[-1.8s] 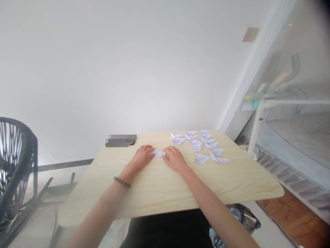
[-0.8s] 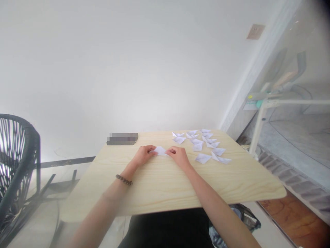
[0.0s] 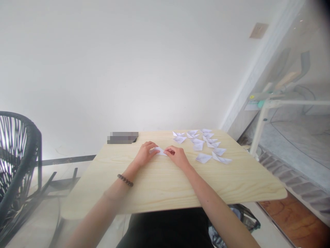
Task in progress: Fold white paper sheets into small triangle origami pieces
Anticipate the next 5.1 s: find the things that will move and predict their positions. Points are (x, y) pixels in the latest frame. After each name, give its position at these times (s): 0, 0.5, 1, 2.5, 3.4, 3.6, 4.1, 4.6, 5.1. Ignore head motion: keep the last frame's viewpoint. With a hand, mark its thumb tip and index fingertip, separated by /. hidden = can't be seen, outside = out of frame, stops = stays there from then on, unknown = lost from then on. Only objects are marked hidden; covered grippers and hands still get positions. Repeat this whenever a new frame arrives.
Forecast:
right hand: (166, 152)/(165, 152) (170, 147)/(169, 149) (170, 147)/(169, 149) (168, 150)/(165, 146) (169, 150)/(167, 150) (169, 149)/(167, 148) (168, 150)/(165, 150) stops

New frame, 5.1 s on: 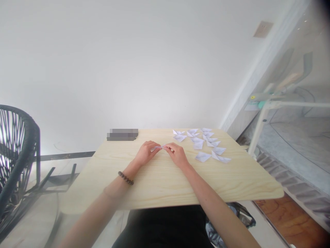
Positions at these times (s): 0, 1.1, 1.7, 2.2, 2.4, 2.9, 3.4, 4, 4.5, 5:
white folded paper: (159, 147) (153, 157) stops
right hand: (167, 148)/(163, 148) (165, 150)/(161, 149) (164, 153)/(161, 152) (164, 153)/(161, 152) (166, 152)/(165, 151) (165, 155)/(165, 159) stops

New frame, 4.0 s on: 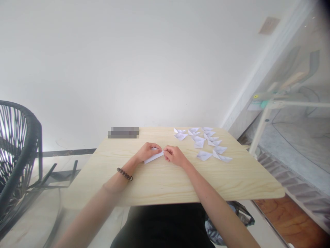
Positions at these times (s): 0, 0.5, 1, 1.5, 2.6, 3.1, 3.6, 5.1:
white folded paper: (155, 156) (154, 156) (154, 156) (162, 146) (161, 143) (160, 148) (160, 146) (159, 143)
left hand: (162, 150)/(162, 153) (162, 150)/(162, 153) (161, 149)/(161, 151) (158, 146)/(162, 141) (159, 144)/(160, 144) (161, 146)/(159, 144) (158, 144)/(158, 145) (159, 144)/(159, 142)
right hand: (165, 153)/(165, 156) (165, 152)/(166, 157) (166, 152)/(165, 156) (174, 143)/(173, 147) (169, 145)/(167, 148) (170, 144)/(168, 141) (168, 149)/(165, 146) (167, 147)/(163, 140)

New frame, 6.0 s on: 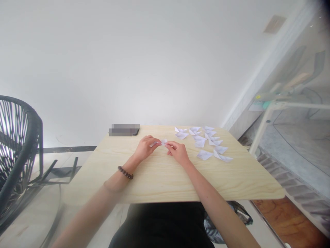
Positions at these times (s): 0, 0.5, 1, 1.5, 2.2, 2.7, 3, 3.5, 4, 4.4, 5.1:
white folded paper: (162, 143) (161, 140) (162, 141) (159, 145) (156, 151) (156, 151) (156, 153) stops
left hand: (160, 144)/(161, 144) (159, 144)/(158, 137) (160, 145)/(161, 145) (162, 147)/(162, 147) (161, 146)/(162, 145) (161, 145)/(162, 145) (161, 146)/(162, 146) (161, 146)/(162, 149) (162, 148)/(162, 151) stops
right hand: (167, 146)/(165, 145) (171, 143)/(169, 143) (173, 142)/(171, 141) (167, 147)/(166, 144) (167, 147)/(164, 145) (167, 147)/(164, 146) (168, 147)/(163, 147) (168, 148)/(163, 147) (167, 148)/(166, 153) (167, 150)/(165, 151) (165, 151)/(164, 155)

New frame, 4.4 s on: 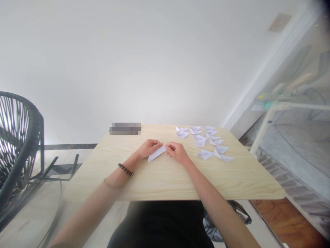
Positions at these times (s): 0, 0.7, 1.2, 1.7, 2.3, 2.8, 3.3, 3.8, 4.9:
white folded paper: (157, 153) (156, 153) (157, 152) (157, 154) (156, 155) (156, 154) (158, 153) (158, 151) (164, 141)
right hand: (167, 148)/(165, 150) (166, 149)/(165, 153) (167, 147)/(165, 152) (167, 149)/(167, 153) (166, 150)/(167, 155) (167, 150)/(168, 155) (168, 147)/(168, 152) (168, 146)/(171, 151) (174, 140)/(171, 142)

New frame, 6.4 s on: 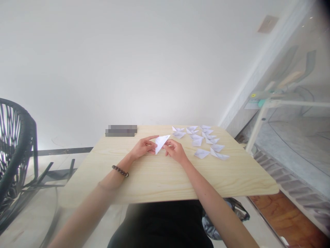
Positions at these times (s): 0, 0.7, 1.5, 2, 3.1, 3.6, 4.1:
white folded paper: (161, 143) (165, 148) (160, 153) (159, 149) stops
left hand: (158, 146)/(159, 136) (160, 149)/(163, 145) (160, 145)/(163, 149) (158, 142)/(161, 142) (158, 144)/(161, 143) (158, 143)/(160, 142) (158, 143)/(159, 140)
right hand: (165, 147)/(164, 146) (167, 149)/(167, 148) (164, 149)/(166, 150) (166, 145)/(162, 144) (165, 144)/(167, 152) (162, 147)/(164, 151) (162, 147)/(163, 152)

